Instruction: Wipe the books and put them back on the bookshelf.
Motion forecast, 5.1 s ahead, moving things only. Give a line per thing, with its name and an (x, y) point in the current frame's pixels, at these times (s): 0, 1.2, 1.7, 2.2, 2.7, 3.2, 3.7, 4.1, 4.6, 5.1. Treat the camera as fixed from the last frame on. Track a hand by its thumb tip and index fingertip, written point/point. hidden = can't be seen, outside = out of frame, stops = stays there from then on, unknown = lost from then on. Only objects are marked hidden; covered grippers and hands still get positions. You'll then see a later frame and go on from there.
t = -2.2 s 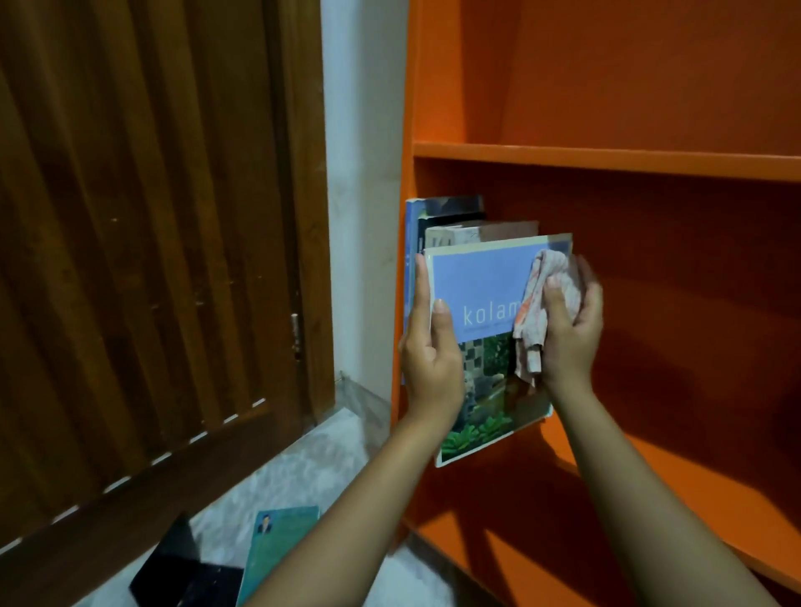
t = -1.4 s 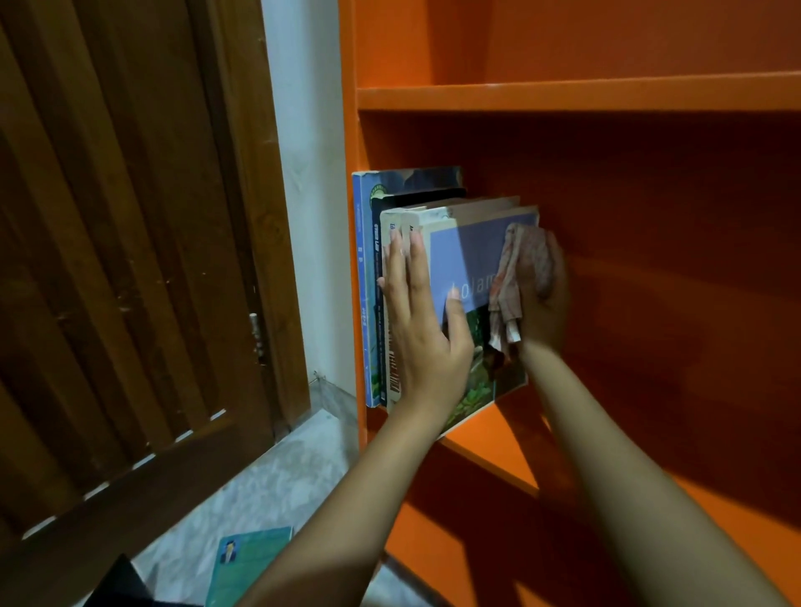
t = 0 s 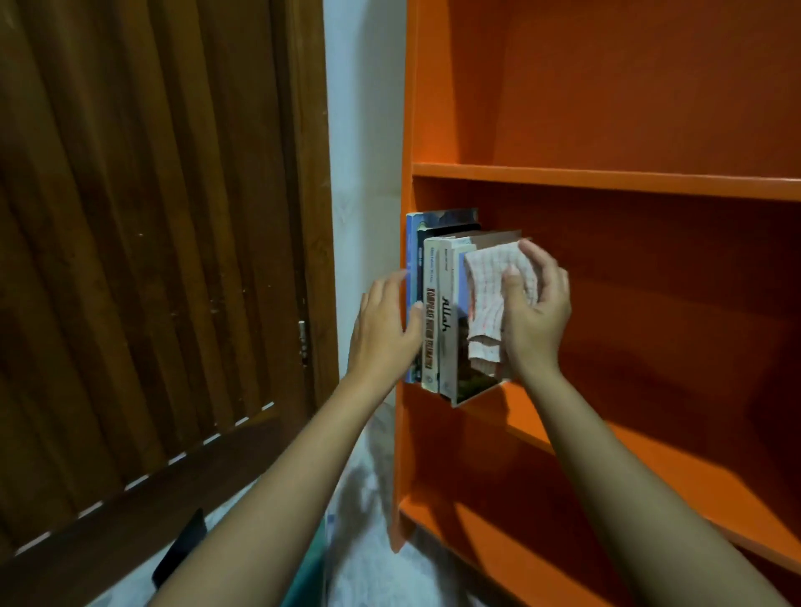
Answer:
teal 'Arbitrase Online' book: (309, 576) (290, 551) (290, 550) (282, 499) (252, 422) (231, 406) (223, 380) (211, 370) (220, 375) (221, 409)
white cloth with orange stripes: (493, 300) (320, 583) (318, 586) (319, 493) (270, 421) (275, 427) (243, 478) (307, 442) (308, 436) (302, 462)
left hand: (423, 296)/(406, 263) (267, 562)/(267, 559) (260, 556)/(263, 543) (262, 503)/(274, 481) (238, 433)/(238, 401) (221, 423)/(212, 392) (205, 404)/(195, 377) (191, 398)/(178, 369) (190, 399)/(180, 367) (182, 420)/(182, 393)
right hand: (514, 268)/(522, 244) (328, 557)/(330, 545) (323, 559)/(330, 543) (322, 471)/(319, 470) (277, 391)/(278, 378) (280, 399)/(272, 381) (250, 457)/(236, 434) (311, 411)/(309, 392) (300, 396)/(308, 369) (272, 449)/(293, 406)

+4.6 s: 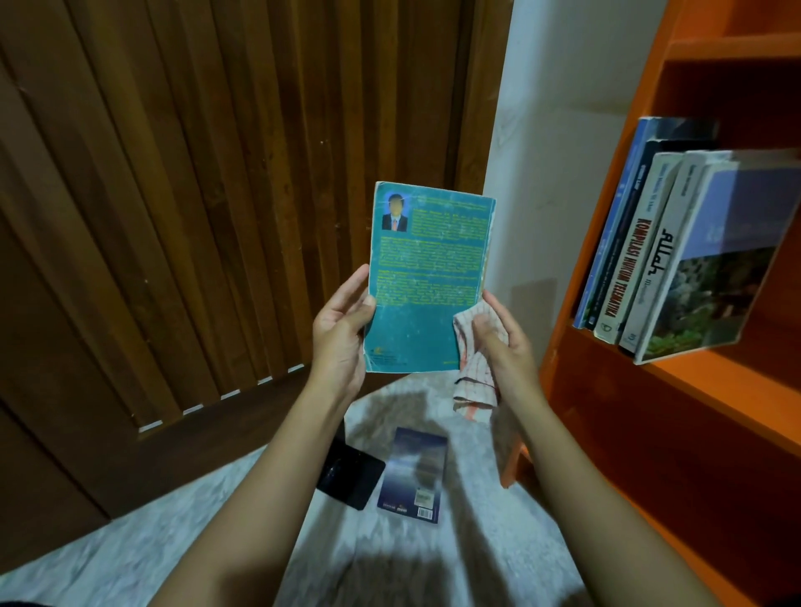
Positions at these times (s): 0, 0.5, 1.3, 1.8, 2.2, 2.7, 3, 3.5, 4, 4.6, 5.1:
teal 'Arbitrase Online' book: (427, 278) (416, 313) (403, 305) (381, 327) (424, 363) (440, 333) (426, 331) (407, 325) (568, 358) (786, 263) (732, 265)
white cloth with orange stripes: (476, 359) (469, 382) (435, 382) (458, 353) (413, 299) (426, 330) (442, 350) (439, 414) (625, 359) outside (773, 262)
left hand: (376, 301)/(370, 268) (362, 320)/(362, 295) (409, 286)/(361, 244) (322, 279)/(302, 250) (386, 292)/(371, 253) (389, 277)/(376, 237) (379, 278)/(365, 246) (348, 284)/(334, 259) (503, 271)/(501, 229) (778, 190)/(738, 139) (721, 233)/(694, 180)
right hand: (473, 318)/(480, 292) (443, 363)/(461, 327) (423, 379)/(424, 335) (457, 310)/(474, 300) (418, 256)/(422, 234) (439, 295)/(436, 281) (456, 319)/(455, 305) (445, 381)/(440, 360) (642, 309)/(638, 299) outside outside

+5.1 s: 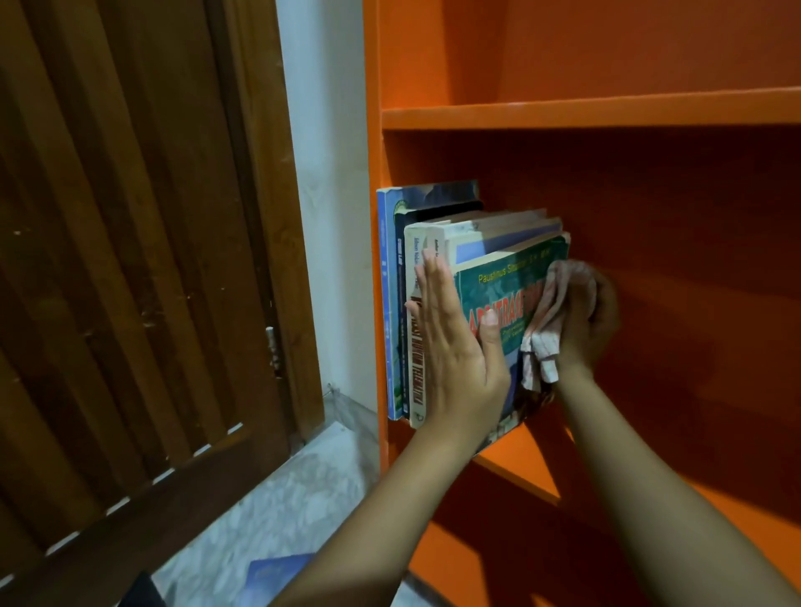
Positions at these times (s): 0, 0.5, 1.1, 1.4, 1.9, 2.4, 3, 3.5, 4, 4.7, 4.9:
teal 'Arbitrase Online' book: (507, 338) (511, 340) (514, 354) (496, 360) stops
blue paperback with yellow sun: (273, 581) (273, 581) (273, 581) (273, 581) (273, 581) (273, 581) outside outside (249, 601) (173, 543) (157, 555)
white cloth with orange stripes: (548, 319) (546, 342) (585, 321) (452, 372) (288, 599) outside outside outside outside (239, 524) (229, 514)
left hand: (485, 308)/(443, 256) (489, 309)/(456, 252) (468, 303)/(436, 236) (316, 350)/(308, 302) (213, 562)/(208, 541) outside outside outside outside/(233, 588) (92, 584)/(99, 521) (84, 556)/(50, 490)
right hand: (586, 277)/(580, 262) (577, 302)/(570, 300) (632, 273)/(627, 260) (476, 293)/(467, 278) (289, 543)/(281, 538) outside outside outside outside (263, 467)/(276, 453) (249, 455)/(258, 440)

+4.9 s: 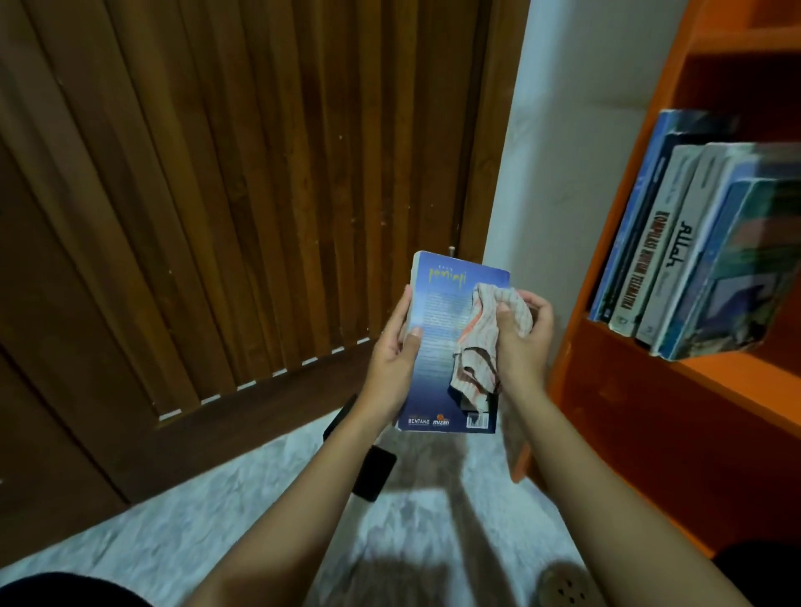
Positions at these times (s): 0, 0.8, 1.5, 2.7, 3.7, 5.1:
blue paperback with yellow sun: (453, 343) (467, 331) (450, 296) (466, 303) (456, 354) (491, 335)
white cloth with orange stripes: (482, 340) (502, 305) (479, 370) (489, 367) (479, 319) (519, 315)
left hand: (425, 326)/(413, 284) (450, 312)/(443, 273) (418, 293)/(401, 266) (499, 289)/(462, 240) (421, 280)/(421, 255) (467, 320)/(460, 275)
right hand: (500, 306)/(511, 297) (521, 267)/(517, 263) (493, 334)/(491, 324) (473, 361)/(496, 310) (465, 279)/(464, 263) (544, 263)/(546, 253)

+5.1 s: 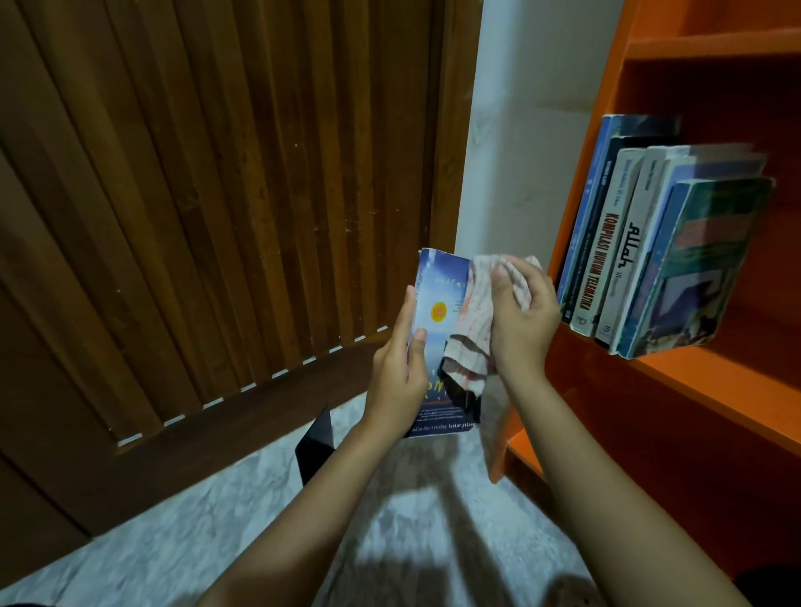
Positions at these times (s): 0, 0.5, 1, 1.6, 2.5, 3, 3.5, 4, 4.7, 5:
blue paperback with yellow sun: (451, 344) (451, 349) (463, 340) (437, 301) (614, 305) (722, 263) (715, 260) (709, 263) (733, 264) (685, 278)
white cloth with orange stripes: (477, 323) (479, 301) (459, 315) (456, 362) (653, 327) (745, 292) (740, 282) (734, 293) outside (755, 248)
left hand: (425, 331)/(414, 286) (430, 336)/(420, 288) (438, 321)/(424, 280) (402, 289)/(383, 260) (574, 271)/(557, 228) (699, 266)/(681, 215) (697, 278)/(681, 226) (690, 283)/(669, 230) (697, 281)/(681, 224) (644, 245)/(638, 207)
right hand: (499, 270)/(500, 259) (496, 251)/(499, 257) (463, 275)/(464, 277) (469, 317)/(470, 319) (707, 269)/(698, 273) outside (790, 240)/(782, 242) (781, 259)/(778, 255) outside outside

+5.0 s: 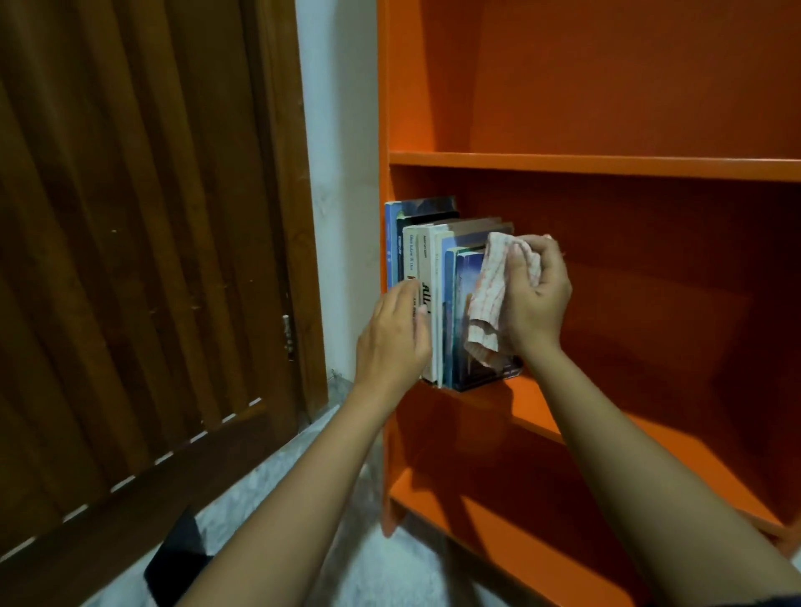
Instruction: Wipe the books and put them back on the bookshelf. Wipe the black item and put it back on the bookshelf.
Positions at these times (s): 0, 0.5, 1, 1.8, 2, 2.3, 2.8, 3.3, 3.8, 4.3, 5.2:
black L-shaped metal bookend: (178, 563) (178, 563) (194, 558) (234, 446) (234, 427) (218, 427) (212, 448) (212, 452) (225, 463) (218, 467) (229, 422)
white cloth with orange stripes: (493, 298) (308, 415) (281, 527) (300, 429) (304, 417) (288, 437) (264, 522) (318, 433) (287, 538) (299, 466) (271, 427)
left hand: (423, 304)/(416, 274) (237, 411)/(233, 393) (184, 532)/(185, 507) (203, 420)/(205, 385) (212, 393)/(208, 354) (200, 390)/(194, 353) (181, 410)/(175, 374) (175, 408)/(171, 374) (194, 437)/(188, 399) (193, 421)/(189, 391) (164, 424)/(147, 393)
right hand: (514, 249)/(509, 250) (308, 369)/(304, 374) (281, 489)/(277, 481) (295, 410)/(294, 400) (295, 392)/(294, 388) (283, 425)/(279, 418) (244, 510)/(232, 508) (309, 401)/(303, 391) (270, 500)/(256, 494) (282, 430)/(281, 422) (281, 398)/(281, 390)

